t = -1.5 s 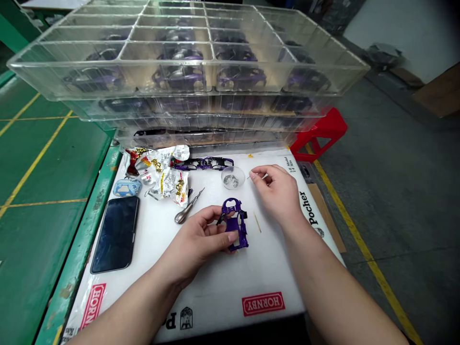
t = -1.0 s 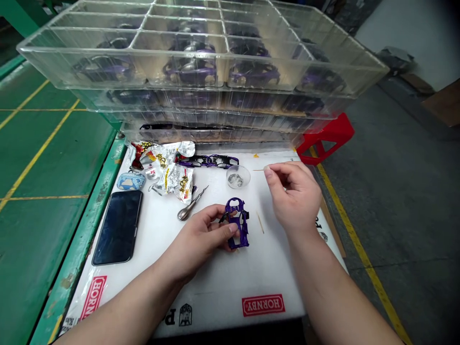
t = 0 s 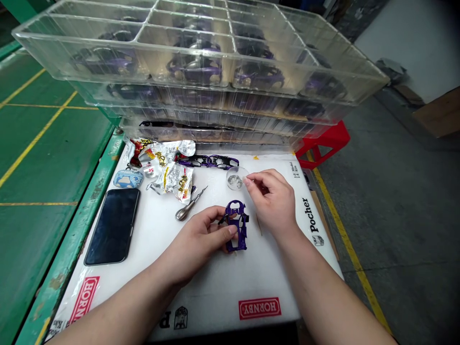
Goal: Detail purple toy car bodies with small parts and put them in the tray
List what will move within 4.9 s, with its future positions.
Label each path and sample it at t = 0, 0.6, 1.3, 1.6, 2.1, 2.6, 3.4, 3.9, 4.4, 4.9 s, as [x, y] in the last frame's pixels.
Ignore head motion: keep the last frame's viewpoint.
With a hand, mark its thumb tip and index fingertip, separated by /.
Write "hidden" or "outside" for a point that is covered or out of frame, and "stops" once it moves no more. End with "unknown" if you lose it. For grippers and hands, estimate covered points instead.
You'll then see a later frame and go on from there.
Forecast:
purple toy car body: [236, 226] [236, 224] [234, 222] [233, 222] [232, 220] [231, 219] [232, 220] [232, 219] [230, 219] [228, 217]
thin wooden toothpick: [242, 181] [246, 180] [248, 180] [249, 179] [253, 181] [248, 193] [245, 199] [250, 183] [247, 181] [247, 180]
left hand: [246, 226]/[239, 221] [241, 221]/[236, 216] [237, 216]/[231, 217] [237, 217]/[231, 217] [235, 216]/[230, 215] [236, 216]/[230, 215] [236, 217]/[232, 214] [237, 217]/[232, 215] [236, 215]/[232, 214] [237, 213]/[231, 216]
right hand: [247, 179]/[245, 181] [254, 176]/[251, 178] [255, 175]/[256, 176] [256, 175]/[257, 176] [259, 177]/[262, 176] [256, 186]/[258, 186] [252, 192]/[254, 193] [258, 181]/[262, 180] [256, 177]/[262, 176] [256, 176]/[263, 176]

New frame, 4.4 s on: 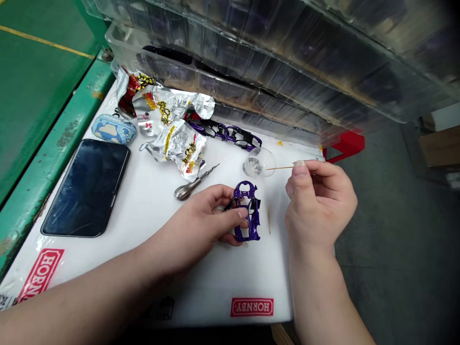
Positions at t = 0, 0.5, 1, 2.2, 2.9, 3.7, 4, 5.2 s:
thin wooden toothpick: [280, 168] [279, 167] [281, 187] [268, 191] [267, 191] [280, 181] [271, 165] [281, 168]
right hand: [295, 166]/[299, 165] [293, 164]/[298, 166] [297, 181]/[302, 183] [276, 189]/[280, 189] [276, 189]/[280, 191] [293, 180]/[295, 183] [282, 165]/[280, 166] [295, 165]/[295, 166]

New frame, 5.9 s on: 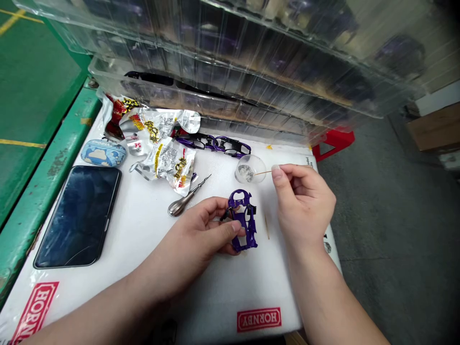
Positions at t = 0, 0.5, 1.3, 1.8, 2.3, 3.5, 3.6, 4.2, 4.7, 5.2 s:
thin wooden toothpick: [263, 172] [264, 172] [269, 172] [271, 178] [254, 203] [242, 209] stops
right hand: [273, 170]/[273, 171] [275, 168]/[275, 170] [279, 163]/[282, 171] [286, 171]/[288, 175] [263, 200]/[266, 199] [252, 207]/[256, 207] stops

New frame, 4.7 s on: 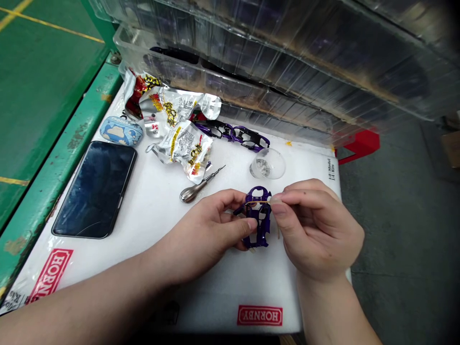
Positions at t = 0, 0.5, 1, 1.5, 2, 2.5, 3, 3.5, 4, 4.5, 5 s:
purple toy car body: [257, 218] [257, 217] [256, 218] [262, 221] [271, 232] [273, 233] [281, 244] [287, 247] [270, 219] [279, 213] [293, 223]
thin wooden toothpick: [259, 202] [259, 202] [259, 203] [314, 165] [288, 166] [286, 167] [294, 164] stops
short wooden toothpick: [278, 228] [278, 228] [278, 228] [278, 228] [278, 228] [278, 228] [278, 228] [278, 228] [276, 223] [274, 219] [340, 243]
left hand: [274, 222]/[259, 213] [276, 225]/[261, 214] [277, 221]/[261, 213] [277, 228]/[260, 211] [289, 244]/[268, 219] [285, 247]/[264, 218] [286, 254]/[274, 223] [287, 257]/[274, 217] [275, 228]/[257, 190] [290, 257]/[262, 185] [300, 262]/[280, 197]
right hand: [270, 202]/[275, 202] [271, 202]/[275, 201] [272, 203]/[277, 203] [328, 162]/[323, 164] [298, 162]/[291, 163] [294, 162]/[288, 163] [336, 200]/[310, 202] [329, 198]/[300, 203] [283, 223]/[280, 229] [284, 222]/[278, 226] [346, 247]/[378, 252]

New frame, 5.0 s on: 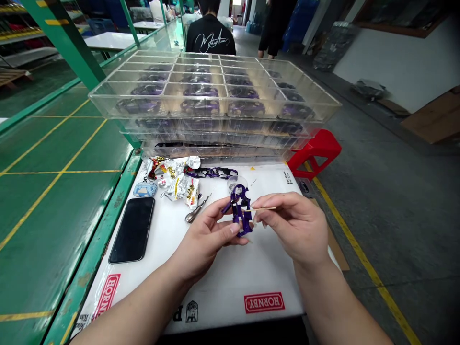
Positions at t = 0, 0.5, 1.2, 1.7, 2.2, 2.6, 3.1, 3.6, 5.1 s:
purple toy car body: [241, 210] [248, 221] [248, 221] [249, 223] [247, 225] [247, 227] [246, 229] [247, 231] [239, 215]
short wooden toothpick: [249, 208] [246, 208] [250, 204] [249, 203] [250, 204] [249, 206] [249, 206] [248, 207] [259, 200]
left hand: [243, 225]/[235, 200] [250, 236]/[246, 209] [250, 234]/[248, 210] [240, 217]/[247, 209] [240, 216]/[245, 216] [244, 220]/[245, 219] [244, 222]/[244, 221] [247, 223]/[244, 223] [246, 224]/[237, 205]
right hand: [257, 211]/[263, 207] [249, 210]/[250, 208] [252, 205]/[254, 207] [252, 204]/[251, 203] [250, 206]/[248, 205] [249, 208]/[249, 206] [249, 209]/[247, 208] [248, 210]/[246, 209] [263, 202]/[262, 202]

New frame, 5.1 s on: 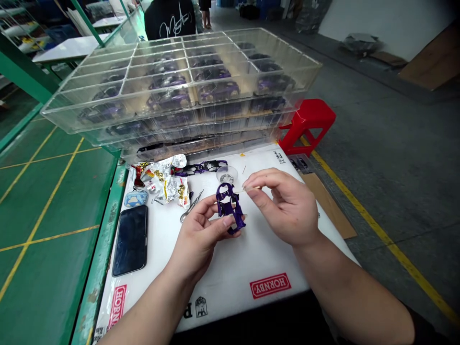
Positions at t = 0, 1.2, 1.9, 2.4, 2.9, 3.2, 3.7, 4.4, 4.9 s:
purple toy car body: [229, 208] [232, 211] [235, 214] [233, 214] [234, 214] [233, 214] [235, 217] [233, 221] [233, 225]
short wooden toothpick: [242, 190] [237, 194] [238, 193] [239, 194] [239, 193] [239, 193] [238, 193] [236, 196] [235, 196]
left hand: [235, 216]/[227, 198] [236, 225]/[236, 205] [237, 226]/[240, 206] [234, 226]/[236, 205] [234, 227]/[236, 206] [234, 227]/[235, 205] [235, 228]/[236, 208] [237, 235]/[237, 209] [237, 241]/[240, 210]
right hand: [248, 191]/[246, 191] [244, 194]/[240, 195] [245, 195]/[241, 195] [246, 194]/[242, 194] [247, 194]/[241, 194] [247, 194]/[242, 193] [245, 194]/[241, 195] [242, 196]/[240, 197] [241, 198]/[239, 199]

